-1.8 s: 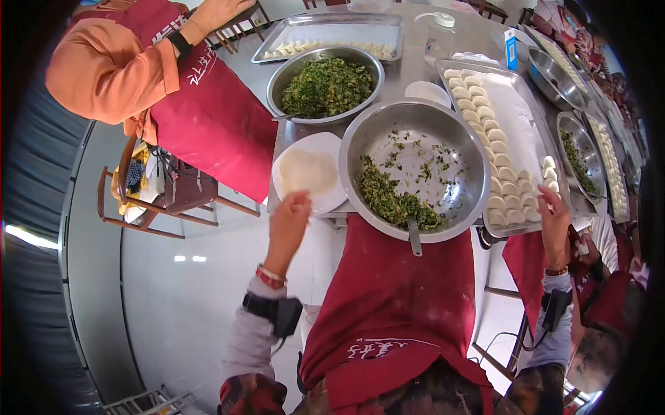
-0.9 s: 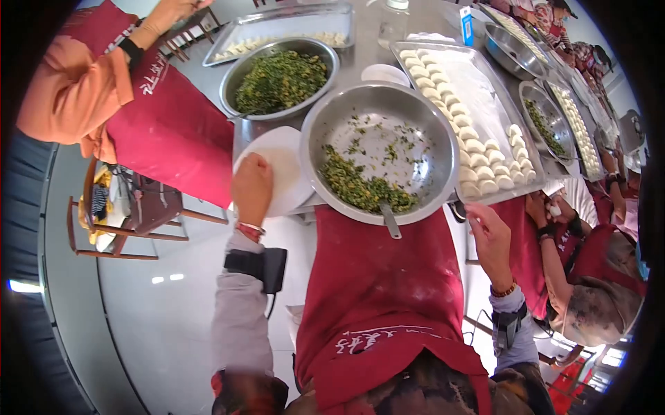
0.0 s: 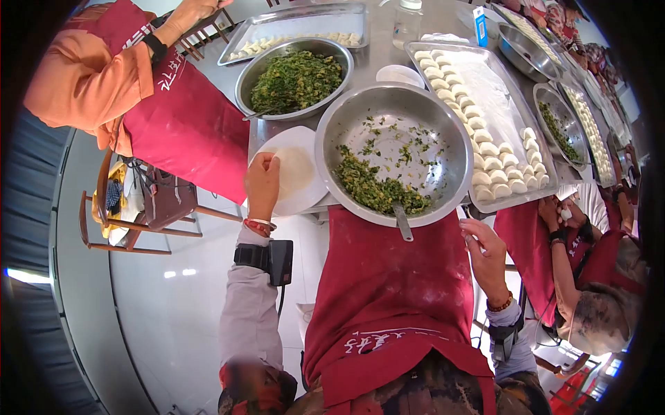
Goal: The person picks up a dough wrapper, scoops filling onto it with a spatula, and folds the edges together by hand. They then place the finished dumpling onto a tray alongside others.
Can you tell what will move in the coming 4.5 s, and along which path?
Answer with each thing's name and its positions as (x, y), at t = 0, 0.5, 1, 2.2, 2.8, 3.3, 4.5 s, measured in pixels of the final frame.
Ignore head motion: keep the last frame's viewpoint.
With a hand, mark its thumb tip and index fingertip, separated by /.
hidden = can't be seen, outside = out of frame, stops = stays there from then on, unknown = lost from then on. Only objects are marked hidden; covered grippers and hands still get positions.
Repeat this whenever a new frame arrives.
round dough wrapper (dumpling): (283, 167) (289, 170) (277, 167) (285, 195) (339, 199) (331, 202) (362, 206)
flat metal spatula: (402, 221) (402, 221) (402, 221) (400, 206) (411, 167) (418, 165) (427, 174)
left hand: (274, 159)/(272, 156) (282, 167)/(287, 163) (289, 174)/(285, 172) (256, 196)/(267, 178) (325, 202)/(331, 192) (311, 205)/(317, 194) (330, 206)/(346, 192)
right hand: (468, 237)/(464, 224) (467, 241)/(463, 229) (466, 243)/(462, 234) (400, 210)/(398, 201) (408, 157)/(402, 167) (421, 148)/(408, 155) (433, 168)/(427, 170)

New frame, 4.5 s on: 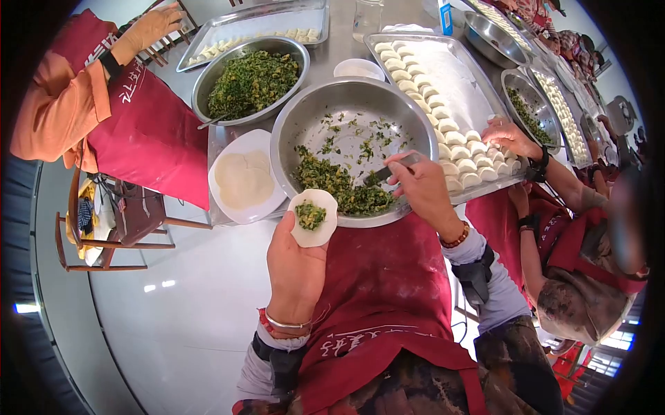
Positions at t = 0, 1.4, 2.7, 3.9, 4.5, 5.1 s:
round dough wrapper (dumpling): (312, 217) (324, 222) (319, 234) (334, 249) (336, 254) (343, 258)
flat metal spatula: (390, 170) (359, 247) (408, 177) (378, 225) (377, 238) (384, 233)
left hand: (287, 214)/(303, 196) (298, 216)/(316, 197) (293, 229)/(311, 210) (307, 239)/(329, 221) (312, 245)/(332, 229) (319, 249)/(338, 233)
right hand: (394, 164)/(388, 166) (360, 268)/(356, 258) (406, 160)/(388, 166) (400, 210)/(387, 210) (397, 223)/(383, 225) (405, 218)/(392, 217)

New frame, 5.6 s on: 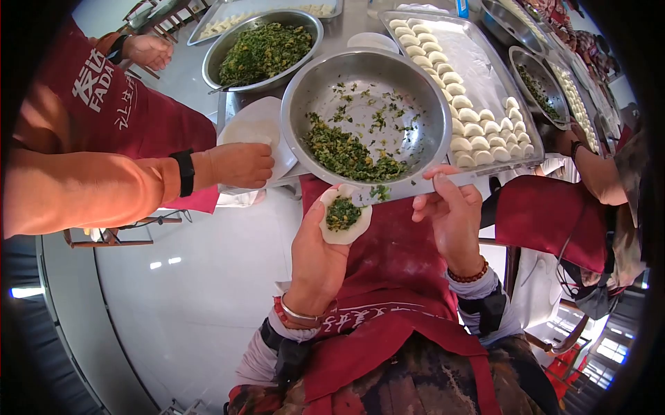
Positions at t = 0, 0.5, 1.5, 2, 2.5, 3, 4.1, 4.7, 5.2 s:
round dough wrapper (dumpling): (344, 214) (347, 216) (348, 214) (355, 219) (367, 230) (367, 230) (374, 243) (375, 233) (376, 236)
flat metal spatula: (408, 188) (392, 208) (383, 188) (381, 181) stops
left hand: (316, 204)/(339, 186) (321, 204)/(342, 189) (318, 203)/(340, 187) (331, 210)/(350, 192) (343, 217)/(366, 198) (346, 215)/(370, 199) (387, 241)/(389, 218) (382, 239)/(378, 207) (389, 242)/(382, 208)
right hand: (442, 175)/(426, 173) (413, 196)/(398, 194) (380, 204)/(379, 178) (383, 236)/(378, 213) (387, 227)/(376, 205) (384, 232)/(387, 224) (389, 232)/(392, 222) (395, 242)/(399, 215) (399, 235)/(401, 226)

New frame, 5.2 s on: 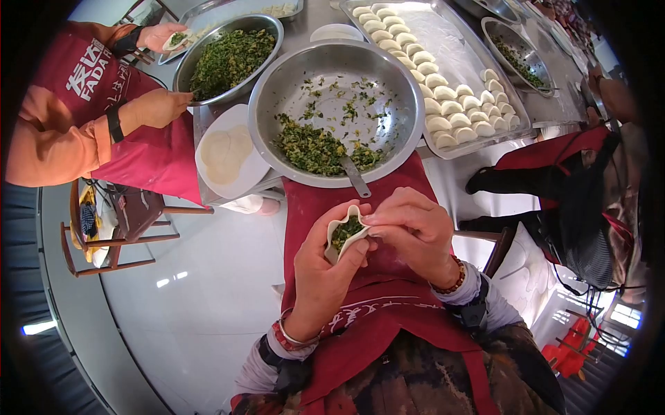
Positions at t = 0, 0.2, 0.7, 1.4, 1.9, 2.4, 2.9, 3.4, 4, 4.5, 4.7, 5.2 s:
round dough wrapper (dumpling): (347, 233) (350, 235) (352, 245) (362, 247) (362, 248) (364, 249) (370, 249) (368, 246) (366, 246) (370, 248) stops
left hand: (361, 238)/(351, 203) (365, 239)/(356, 205) (371, 246)/(365, 210) (376, 256)/(368, 212) (374, 255)/(369, 214) (379, 262)/(379, 221) (373, 258)/(378, 209) (378, 254)/(373, 210) (380, 256)/(374, 211) (374, 257)/(377, 206) (376, 257)/(372, 208) (371, 249)/(368, 207)
right hand: (372, 229)/(372, 220) (369, 232)/(375, 219) (371, 238)/(375, 225) (370, 245)/(380, 229) (372, 252)/(382, 234) (378, 256)/(384, 237) (371, 252)/(378, 236) (373, 251)/(384, 232) (374, 258)/(377, 242) (373, 256)/(378, 238) (371, 257)/(375, 243) (369, 248)/(377, 232)

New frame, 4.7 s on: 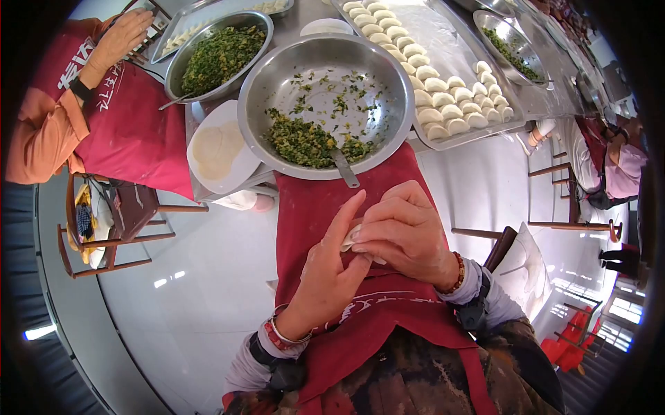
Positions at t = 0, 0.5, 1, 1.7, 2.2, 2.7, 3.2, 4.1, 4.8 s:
round dough wrapper (dumpling): (359, 241) (362, 239) (364, 245) (367, 252) (364, 244) stops
left hand: (366, 249)/(361, 199) (361, 241)/(357, 198) (366, 245)/(367, 209) (370, 249)/(374, 226) (369, 247)/(369, 221) (372, 244)/(366, 215) (371, 243)/(365, 221) (364, 246)/(366, 210) (371, 251)/(369, 214)
right hand: (361, 249)/(364, 234) (359, 239)/(366, 223) (359, 241)/(361, 228) (358, 246)/(353, 235) (353, 245)/(348, 231) (360, 247)/(351, 231) (356, 245)/(347, 222) (362, 238)/(357, 216) (365, 244)/(358, 220)

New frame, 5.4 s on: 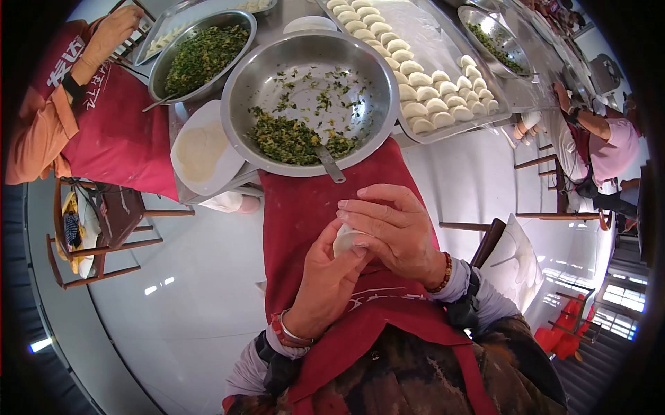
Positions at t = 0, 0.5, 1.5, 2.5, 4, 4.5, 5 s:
round dough wrapper (dumpling): (349, 241) (347, 253) (373, 219) (455, 44) (463, 51) stops
left hand: (358, 246)/(356, 212) (365, 243)/(362, 220) (363, 232)/(371, 216) (376, 209)/(383, 199) (272, 198)/(278, 186) (179, 146)/(172, 140) (178, 139)/(177, 140)
right hand: (354, 246)/(349, 214) (348, 249)/(346, 236) (357, 228)/(352, 210) (444, 59)/(441, 50) (443, 59)/(437, 50) (467, 122)/(461, 105) (452, 155)/(445, 143)

